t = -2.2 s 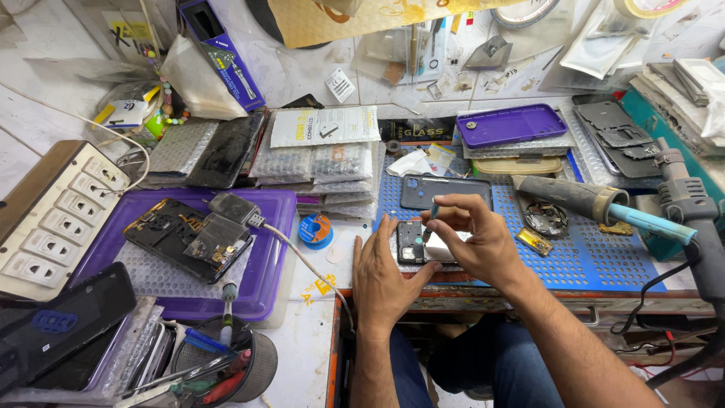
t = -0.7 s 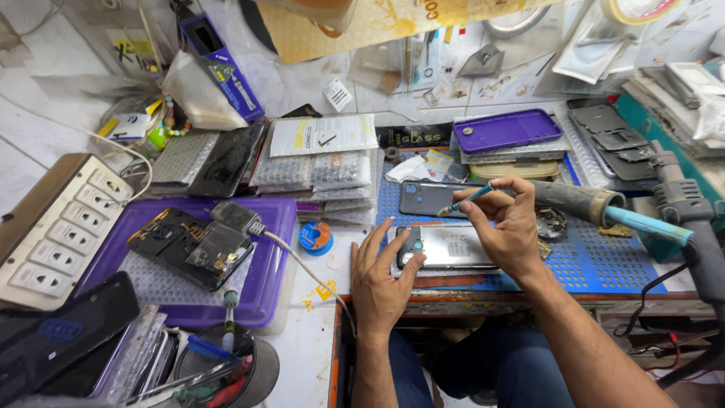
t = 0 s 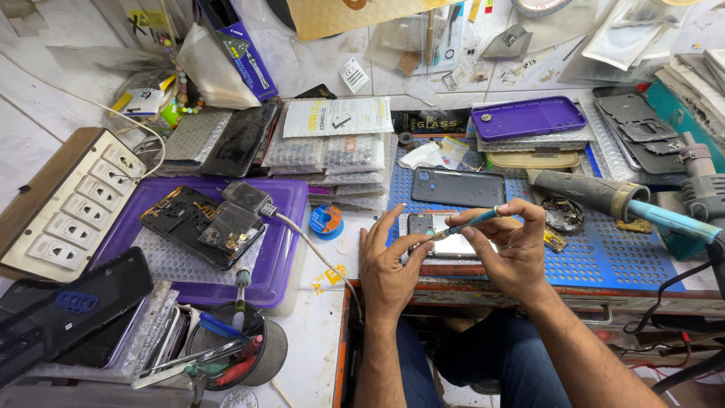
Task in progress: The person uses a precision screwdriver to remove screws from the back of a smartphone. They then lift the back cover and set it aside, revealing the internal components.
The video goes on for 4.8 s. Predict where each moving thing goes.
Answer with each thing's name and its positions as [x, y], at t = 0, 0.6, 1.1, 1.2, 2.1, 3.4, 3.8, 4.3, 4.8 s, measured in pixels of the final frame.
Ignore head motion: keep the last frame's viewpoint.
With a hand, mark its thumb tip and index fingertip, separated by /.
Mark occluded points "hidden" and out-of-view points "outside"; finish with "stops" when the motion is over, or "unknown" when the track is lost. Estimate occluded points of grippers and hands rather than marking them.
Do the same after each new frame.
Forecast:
blue precision screwdriver: [468, 223] [459, 227] [457, 223] [489, 207] [536, 225] [526, 232] [527, 233] [485, 236] [473, 238]
left hand: [433, 246]/[427, 237] [433, 249]/[427, 242] [431, 245]/[430, 236] [430, 243]/[430, 235] [435, 244]/[435, 237] [436, 246]/[434, 240] [438, 247]/[434, 242] [448, 258]/[435, 253] [451, 260]/[435, 257]
right hand: [469, 231]/[498, 210] [460, 236]/[485, 213] [458, 233]/[472, 206] [486, 217]/[506, 187] [534, 234]/[554, 203] [520, 243]/[544, 216] [522, 244]/[546, 213] [479, 247]/[515, 220] [467, 251]/[497, 223]

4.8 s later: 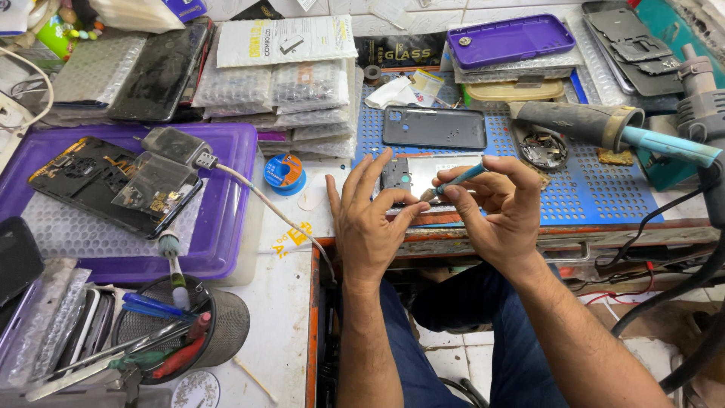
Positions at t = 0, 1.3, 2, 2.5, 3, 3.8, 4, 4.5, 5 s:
blue precision screwdriver: [458, 180] [460, 177] [456, 170] [465, 173] [453, 172] [480, 105] [476, 110] [469, 144] [457, 177]
left hand: [430, 209]/[412, 206] [428, 209]/[428, 193] [430, 209]/[428, 194] [429, 209]/[428, 193] [429, 208]/[428, 192] [427, 209]/[422, 193] [430, 210]/[419, 187] [424, 199]/[407, 175] [424, 204]/[415, 194]
right hand: [449, 196]/[488, 160] [445, 184]/[475, 142] [453, 183]/[478, 146] [451, 185]/[478, 147] [449, 188]/[475, 149] [479, 107]/[513, 73] [472, 114]/[499, 82] [465, 156]/[500, 119] [453, 188]/[489, 157]

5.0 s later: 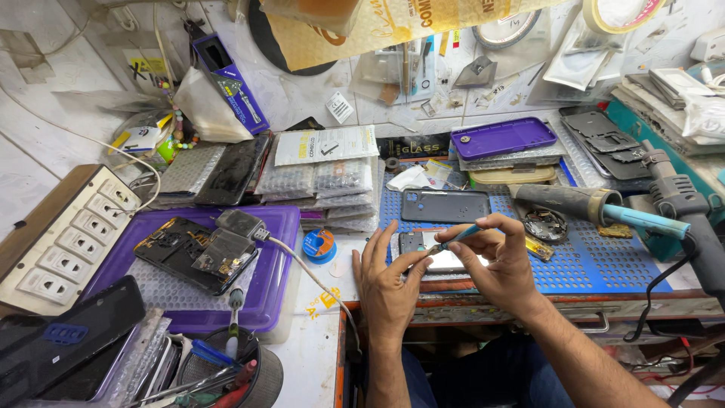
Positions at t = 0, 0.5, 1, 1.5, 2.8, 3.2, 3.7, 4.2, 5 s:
blue precision screwdriver: [455, 239] [458, 241] [456, 242] [439, 232] [399, 223] [395, 223] [399, 222] [406, 227] [402, 231]
left hand: [433, 263]/[425, 255] [435, 266]/[426, 260] [434, 267]/[426, 261] [415, 257]/[417, 250] [371, 250]/[369, 239] [375, 248]/[372, 240] [382, 250]/[377, 243] [399, 252]/[387, 253] [431, 274]/[370, 228]
right hand: [455, 248]/[477, 222] [457, 251]/[479, 223] [455, 253]/[477, 225] [438, 243]/[456, 211] [399, 238]/[404, 201] [395, 237]/[400, 202] [401, 241]/[402, 205] [407, 239]/[420, 204] [404, 246]/[408, 209]

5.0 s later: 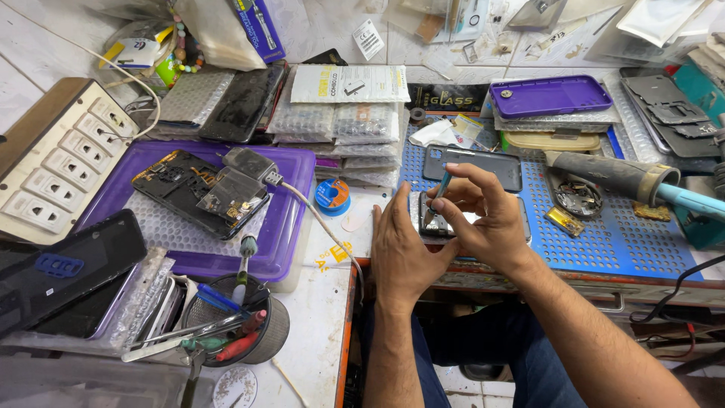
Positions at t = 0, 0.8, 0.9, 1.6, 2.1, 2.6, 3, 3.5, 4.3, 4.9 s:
blue precision screwdriver: [441, 190] [435, 193] [438, 198] [438, 199] [518, 132] [515, 140] [470, 174] [471, 184] [470, 174] [467, 185]
left hand: [462, 240]/[403, 183] [465, 237]/[397, 179] [465, 237]/[397, 179] [457, 237]/[402, 180] [469, 235]/[403, 177] [462, 228]/[411, 185] [437, 214]/[423, 197] [429, 215]/[421, 206] [433, 220]/[427, 206] [433, 220]/[427, 212]
right hand: [439, 207]/[452, 166] [432, 206]/[447, 170] [431, 208]/[443, 174] [428, 217]/[442, 178] [513, 134]/[546, 102] [512, 144]/[544, 116] [471, 177]/[504, 149] [470, 191]/[506, 162] [466, 180]/[498, 142] [462, 196]/[497, 159]

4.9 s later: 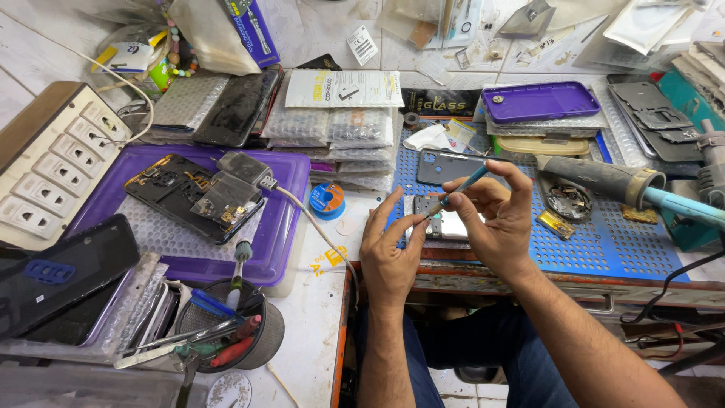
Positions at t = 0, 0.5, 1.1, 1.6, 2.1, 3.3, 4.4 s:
blue precision screwdriver: [460, 189] [450, 196] [441, 208] [444, 208] [447, 209] [453, 202] [434, 165]
left hand: [426, 224]/[421, 216] [420, 222]/[420, 213] [422, 224]/[420, 217] [423, 225]/[421, 219] [424, 225]/[422, 218] [440, 232]/[423, 224] [449, 235]/[404, 202]
right hand: [455, 200]/[489, 164] [444, 209]/[465, 169] [441, 224]/[454, 186] [436, 220]/[456, 184] [436, 226]/[452, 186] [449, 216]/[476, 180] [432, 174]/[450, 136]

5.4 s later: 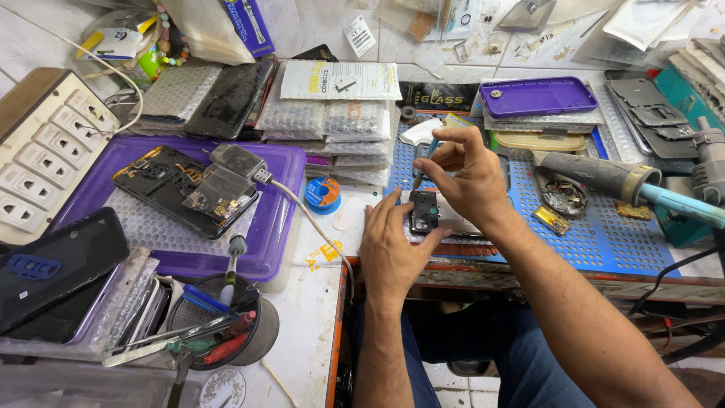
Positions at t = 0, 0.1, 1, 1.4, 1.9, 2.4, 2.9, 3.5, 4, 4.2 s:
blue precision screwdriver: [426, 162] [420, 163] [418, 165] [503, 127] [514, 137] [463, 186] [463, 200] [455, 206] [446, 159] [452, 151]
left hand: [449, 232]/[410, 206] [450, 232]/[411, 207] [451, 231]/[412, 207] [447, 222]/[411, 203] [442, 218]/[412, 201] [440, 221]/[423, 202] [435, 221]/[417, 219] [437, 225]/[417, 223] [462, 246]/[395, 179] [459, 240]/[397, 178]
right hand: [418, 164]/[439, 132] [419, 167]/[434, 135] [419, 173]/[430, 137] [501, 129]/[529, 97] [512, 138]/[540, 109] [461, 195]/[492, 166] [461, 207]/[492, 179] [452, 218]/[479, 189] [446, 170]/[464, 129] [452, 162]/[471, 121]

